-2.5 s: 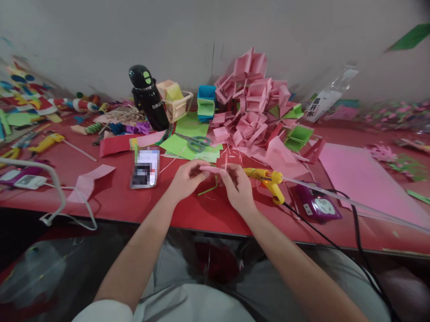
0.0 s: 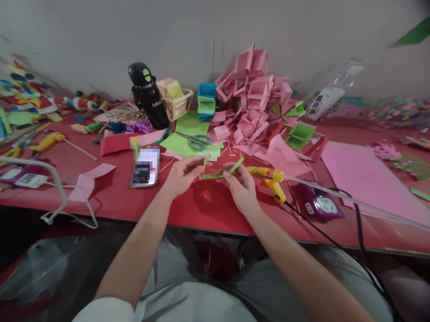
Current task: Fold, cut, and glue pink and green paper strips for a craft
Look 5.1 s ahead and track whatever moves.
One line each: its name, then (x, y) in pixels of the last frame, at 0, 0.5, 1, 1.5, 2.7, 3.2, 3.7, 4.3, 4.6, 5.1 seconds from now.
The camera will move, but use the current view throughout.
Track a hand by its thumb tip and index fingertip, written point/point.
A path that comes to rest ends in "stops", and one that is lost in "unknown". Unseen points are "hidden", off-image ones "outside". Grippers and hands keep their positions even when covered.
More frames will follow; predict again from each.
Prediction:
narrow folded pink paper strip: (183, 158) (183, 158) (183, 158) (183, 158) (198, 160) (198, 155) (198, 159) stops
narrow folded green paper strip: (218, 175) (216, 174) (213, 171) (201, 183) (196, 183) (196, 183) (196, 183) (200, 183) (199, 187) (198, 187)
left hand: (205, 168)/(207, 157) (212, 172)/(213, 167) (210, 172)/(211, 165) (188, 182)/(187, 177) (191, 157)/(198, 162) (180, 149)/(185, 158) (170, 148)/(181, 156) (162, 148)/(178, 153) (166, 149)/(181, 154) (172, 151)/(185, 157)
right hand: (225, 172)/(225, 168) (222, 173)/(218, 162) (219, 174)/(212, 164) (218, 177)/(212, 171) (217, 167)/(211, 158) (211, 180)/(216, 172) (209, 184)/(214, 167) (217, 182)/(212, 177) (216, 183)/(212, 175) (213, 184)/(211, 174)

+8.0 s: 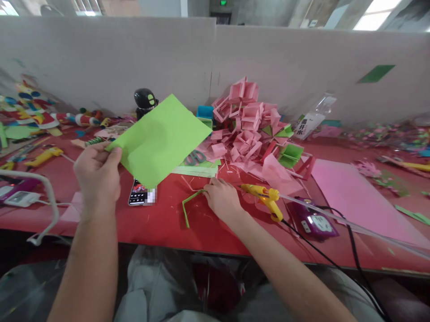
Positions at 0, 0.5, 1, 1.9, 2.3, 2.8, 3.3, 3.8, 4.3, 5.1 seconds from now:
large green paper sheet: (161, 140) (170, 127) (187, 140) (191, 141) (186, 141) stops
left hand: (121, 150)/(111, 146) (170, 153)/(164, 141) (183, 157)/(186, 144) (185, 153)/(178, 149) (184, 152)/(180, 152) (183, 160)/(184, 159) (184, 165)/(188, 161) (191, 165)/(189, 166) (194, 163)/(187, 154) (178, 158)/(181, 151)
right hand: (207, 191)/(207, 195) (210, 193)/(211, 194) (208, 204)/(207, 204) (207, 205)/(204, 204) (205, 204)/(199, 193) (199, 164)/(194, 163) (198, 152)/(196, 151) (199, 154)/(195, 149) (199, 153)/(196, 149) (200, 152)/(197, 144)

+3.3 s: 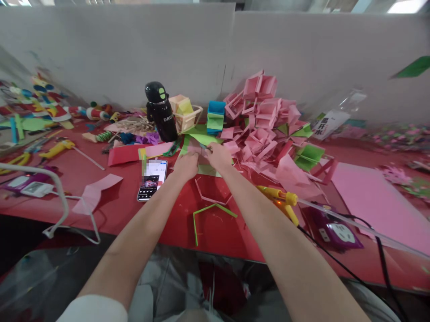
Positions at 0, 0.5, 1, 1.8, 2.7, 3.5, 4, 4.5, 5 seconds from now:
pink paper rectangle: (197, 151) (197, 151) (201, 151) (194, 151) (193, 150) (183, 162) (192, 177) (210, 201) (223, 210)
pink paper rectangle: hidden hidden hidden (191, 147) (193, 145) (175, 150) (185, 156) (209, 182) (205, 176)
left hand: (193, 163)/(197, 159) (201, 163)/(198, 164) (204, 161)/(196, 152) (188, 156)/(191, 148) (205, 157)/(201, 163) (165, 166)/(165, 167) (150, 168)/(161, 171) (189, 181)/(191, 192) (194, 180)/(198, 168)
right hand: (208, 150)/(206, 149) (209, 151)/(205, 147) (209, 151)/(205, 147) (210, 150)/(207, 142) (209, 149)/(209, 140) (212, 165)/(208, 160) (219, 170)/(213, 169) (215, 201)/(213, 187) (233, 204)/(233, 204)

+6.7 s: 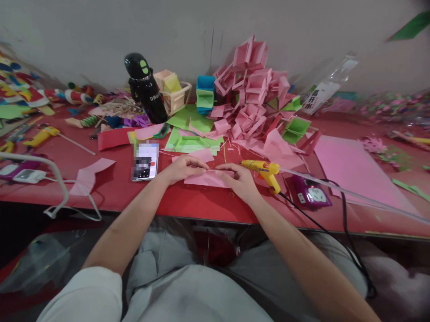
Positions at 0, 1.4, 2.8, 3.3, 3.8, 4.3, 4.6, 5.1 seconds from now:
left hand: (208, 173)/(209, 171) (211, 169)/(208, 166) (205, 169)/(204, 166) (202, 171)/(202, 166) (198, 172)/(200, 167) (198, 170)/(200, 165) (200, 171)/(201, 167) (197, 169)/(198, 165)

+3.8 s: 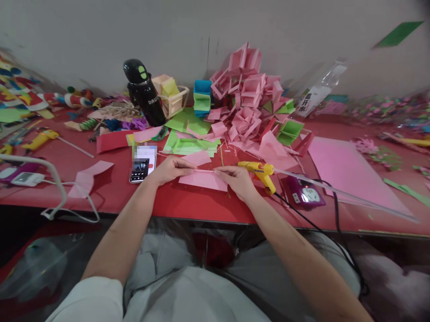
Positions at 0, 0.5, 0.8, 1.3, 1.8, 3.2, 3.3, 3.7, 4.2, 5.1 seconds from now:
left hand: (195, 173)/(197, 168) (195, 171)/(197, 167) (197, 172)/(198, 168) (194, 170)/(195, 166) (194, 171)/(196, 167) (196, 173)/(199, 167) (197, 173)/(199, 168) (201, 173)/(201, 169) (200, 175)/(202, 170) (209, 177)/(208, 175)

